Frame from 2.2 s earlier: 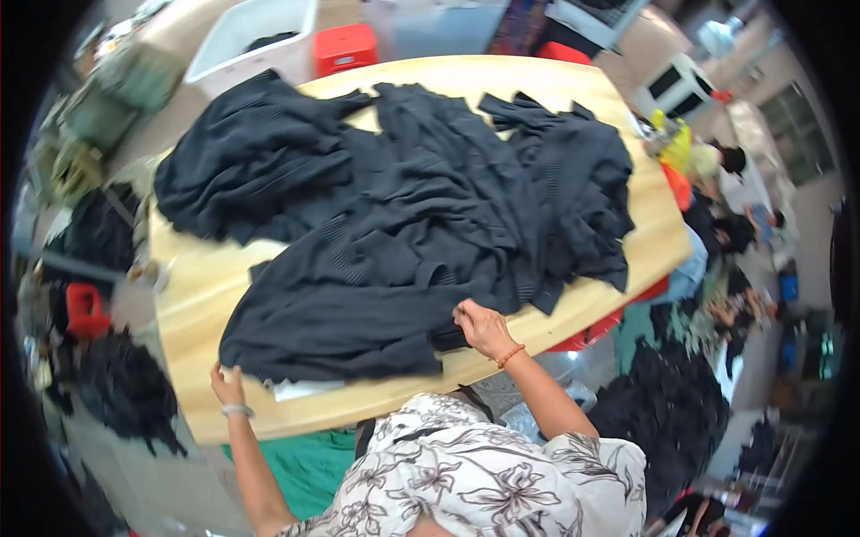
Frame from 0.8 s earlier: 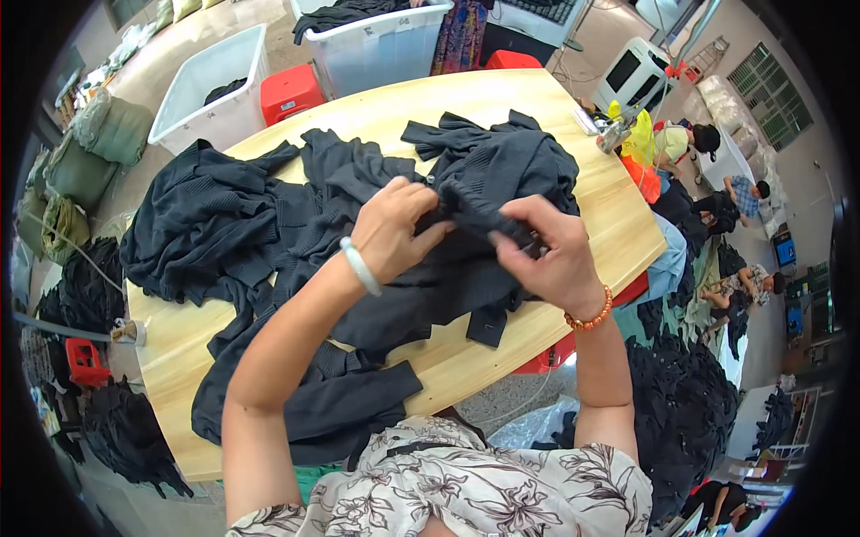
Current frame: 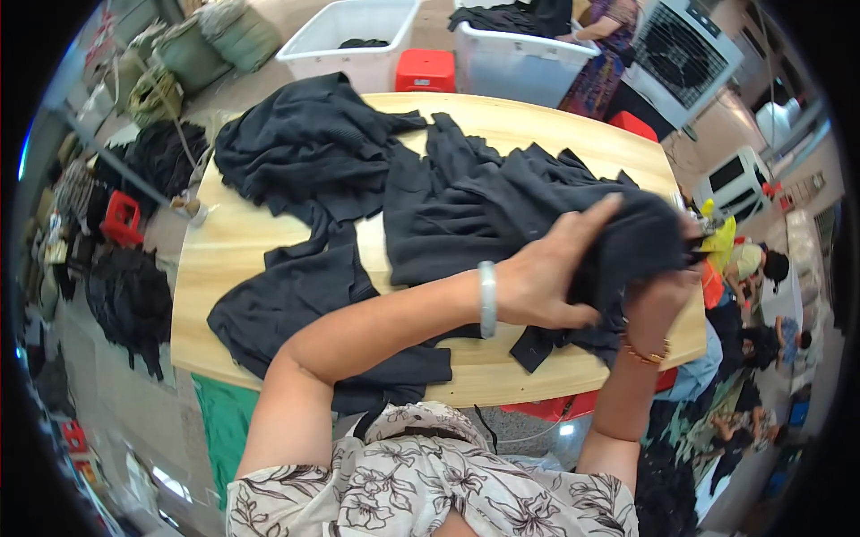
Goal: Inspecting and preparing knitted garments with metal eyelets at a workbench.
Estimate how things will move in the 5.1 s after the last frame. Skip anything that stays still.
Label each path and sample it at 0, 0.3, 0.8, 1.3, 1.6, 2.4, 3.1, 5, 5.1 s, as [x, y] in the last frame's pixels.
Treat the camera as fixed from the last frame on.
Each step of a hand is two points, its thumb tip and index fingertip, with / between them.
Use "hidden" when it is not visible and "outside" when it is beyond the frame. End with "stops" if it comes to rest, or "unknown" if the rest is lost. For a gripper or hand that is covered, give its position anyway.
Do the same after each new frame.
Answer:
black knitted cardigan: [537, 222] [629, 285] [309, 339] [345, 351] [351, 350] [351, 350] hidden hidden hidden
black knitted cardigan: [437, 161] [437, 161] [437, 161] [437, 161] [462, 197] [464, 191] [307, 307] hidden hidden
black knitted cardigan: hidden hidden [601, 250] [601, 250] [601, 250] [601, 250] [601, 250] [751, 310] [758, 310]
small black thread snips: [693, 251] [799, 218] [613, 280] [522, 300] [494, 306] hidden hidden hidden hidden
left hand: [593, 301]/[617, 186] [711, 139]/[710, 117] [153, 261]/[158, 239] [273, 324]/[248, 308] [299, 315]/[279, 287] [360, 149]/[388, 99] [238, 313]/[215, 302] [631, 321]/[650, 279] [634, 320]/[654, 277]
right hand: [662, 237]/[670, 209] [738, 168]/[719, 131] [414, 345]/[402, 341] [469, 293]/[485, 281] [475, 301]/[484, 303] [474, 289]/[516, 253] [335, 381]/[328, 338] [782, 393]/[786, 389] [788, 396]/[793, 391]

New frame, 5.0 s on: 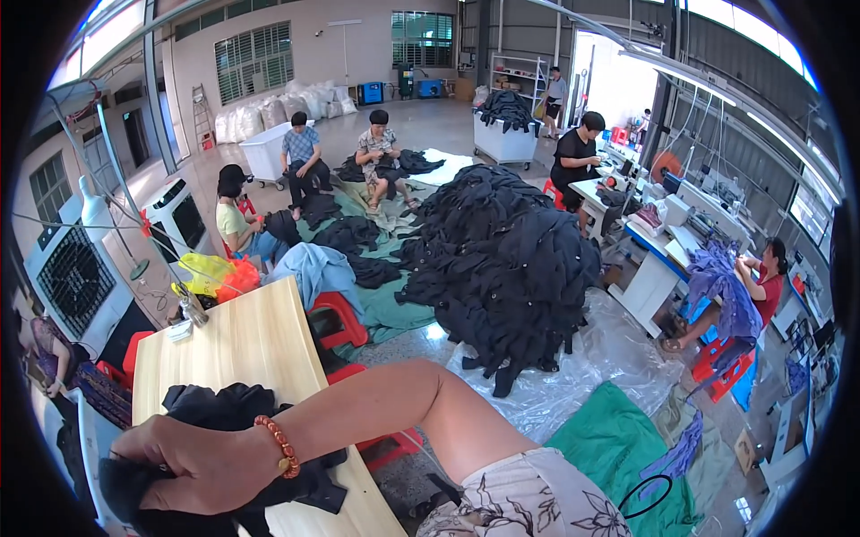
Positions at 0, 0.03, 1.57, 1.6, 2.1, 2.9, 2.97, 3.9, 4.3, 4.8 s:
black knitted cardigan: [141, 490] [136, 489] outside outside outside outside outside outside outside outside
small black thread snips: hidden hidden [348, 527] [345, 529] [308, 495] hidden hidden [285, 497] [302, 500] [341, 479]
left hand: [254, 435]/[214, 426] [252, 433]/[211, 424] outside outside outside unknown
right hand: [143, 502]/[139, 501] [139, 503]/[134, 503] [351, 531]/[334, 529] [351, 531]/[330, 529] [304, 510]/[303, 510] outside/[292, 528] [343, 531]/[317, 517] [281, 513]/[293, 522] [300, 514]/[308, 524] [339, 493]/[328, 484]

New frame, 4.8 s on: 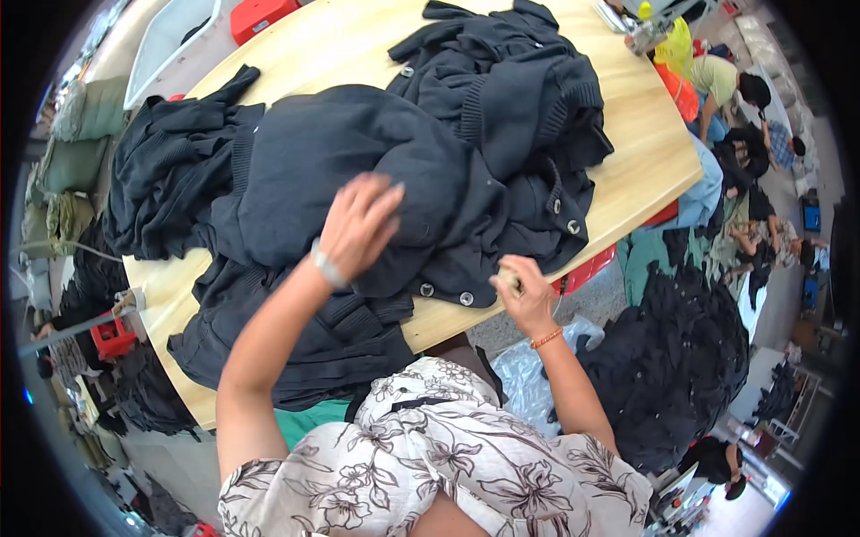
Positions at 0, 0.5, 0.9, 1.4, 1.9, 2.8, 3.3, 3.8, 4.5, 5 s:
black knitted cardigan: [363, 181] [367, 189] [360, 179] [327, 213] [299, 256] [264, 278] [275, 258] [276, 249] [277, 244] [273, 241]
small black thread snips: [515, 283] [466, 303] [482, 313] [522, 337] [455, 353] [353, 369] [363, 350] [368, 348] [365, 328] [338, 332]
left hand: [390, 223]/[402, 185] [343, 196]/[343, 165] [384, 270]/[381, 264] [287, 222]/[295, 210] [300, 328]/[306, 326] [302, 367]/[313, 349] [322, 366]/[299, 328] [340, 364]/[318, 331] [333, 342]/[336, 318] [338, 338]/[344, 315]
right hand: [493, 279]/[503, 262] [467, 309]/[460, 294] [464, 307]/[458, 292] [486, 345]/[482, 330] [461, 322]/[447, 309] [344, 376]/[316, 356] [353, 358]/[338, 351] [349, 354]/[343, 349] [373, 344]/[352, 304] [353, 339]/[334, 312]

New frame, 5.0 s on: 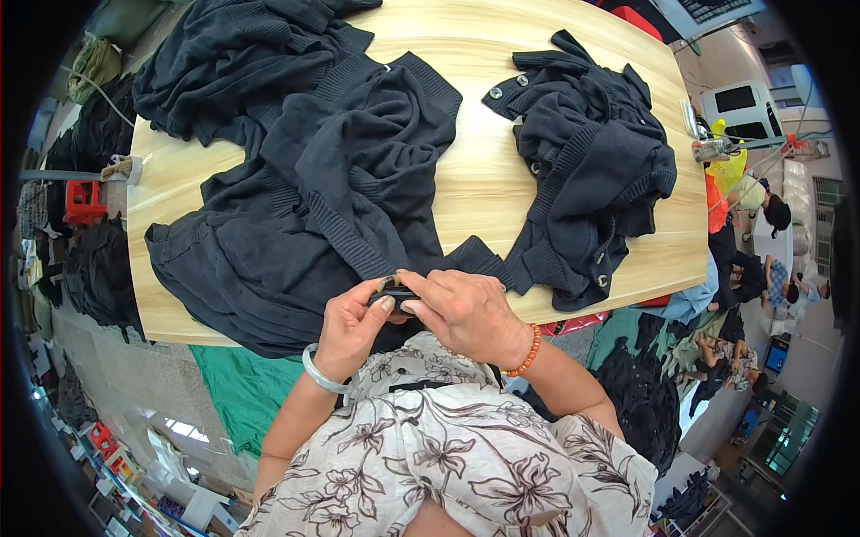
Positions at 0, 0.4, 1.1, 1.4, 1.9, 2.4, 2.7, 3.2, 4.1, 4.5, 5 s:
small black thread snips: [400, 294] [404, 290] [427, 274] [433, 263] [427, 264] [409, 279] [408, 279] [433, 282] [453, 268] [457, 257] [435, 303]
left hand: [389, 300]/[401, 278] [391, 299]/[404, 277] [398, 297]/[406, 265] [389, 293]/[393, 256] [386, 281]/[390, 254] [381, 281]/[386, 256] [388, 285]/[389, 258] [405, 295]/[398, 247] [409, 290]/[412, 250] [399, 289]/[398, 246] [396, 293]/[388, 247]
right hand: [413, 307]/[406, 271] [415, 304]/[408, 270] [410, 282]/[407, 267] [404, 274]/[400, 269] [403, 275]/[406, 273] [407, 292]/[423, 281] [412, 290]/[430, 282] [422, 294]/[426, 267] [435, 271]/[429, 261] [438, 259]/[429, 247] [435, 302]/[424, 286]

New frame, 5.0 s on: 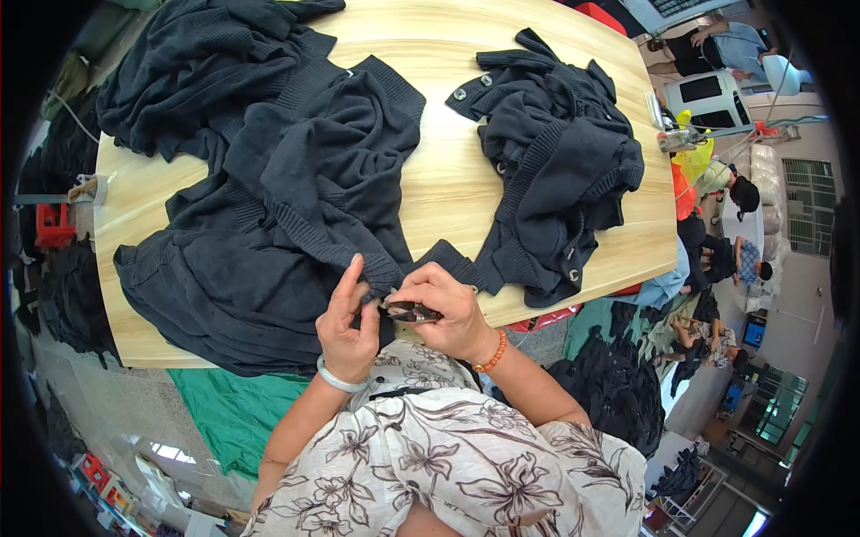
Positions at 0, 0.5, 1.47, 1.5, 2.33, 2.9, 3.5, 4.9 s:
black knitted cardigan: [328, 172] [331, 176] [331, 190] [330, 191] [331, 195] [329, 195] [328, 190] [348, 172]
small black thread snips: [410, 311] [382, 291] [367, 298] [367, 298] [347, 330] [334, 321] [344, 310] [377, 293]
left hand: [369, 304]/[358, 259] [286, 276]/[278, 252] [328, 321]/[306, 302] [327, 319]/[308, 303] [318, 328]/[318, 327] [321, 330]/[323, 330] [310, 335]/[314, 314] [348, 305]/[353, 287]
right hand: [409, 310]/[397, 296] [366, 302]/[362, 273] [354, 300]/[346, 296] [355, 300]/[346, 296] [355, 339]/[353, 319] [341, 329]/[349, 319] [342, 316]/[341, 298] [370, 294]/[369, 285]

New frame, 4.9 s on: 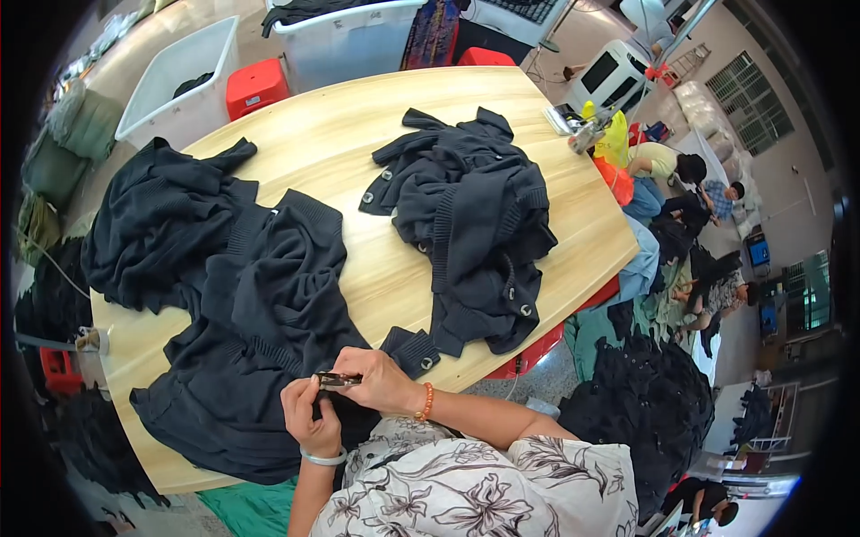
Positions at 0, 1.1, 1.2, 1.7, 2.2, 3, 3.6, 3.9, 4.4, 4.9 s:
black knitted cardigan: [289, 293] [278, 302] [275, 302] [278, 298] [280, 296] [282, 302] [280, 307] [278, 308] [276, 308] [284, 305]
small black thread snips: [339, 380] [343, 379] [354, 377] [367, 369] [362, 378] [364, 367] [345, 384] [355, 383] [343, 378] [349, 384]
left hand: [323, 395]/[319, 380] [334, 387]/[326, 375] [335, 388]/[327, 373] [341, 386]/[332, 376] [341, 387]/[341, 386] [326, 395]/[317, 395] [313, 394]/[300, 393] [324, 405]/[315, 392] [318, 397]/[316, 391] [275, 389]/[285, 379]
right hand: [333, 382]/[330, 375] [348, 388]/[356, 372] [353, 389]/[361, 370] [356, 387]/[348, 363] [365, 382]/[353, 366] [351, 377]/[346, 375] [336, 397]/[334, 387] stops

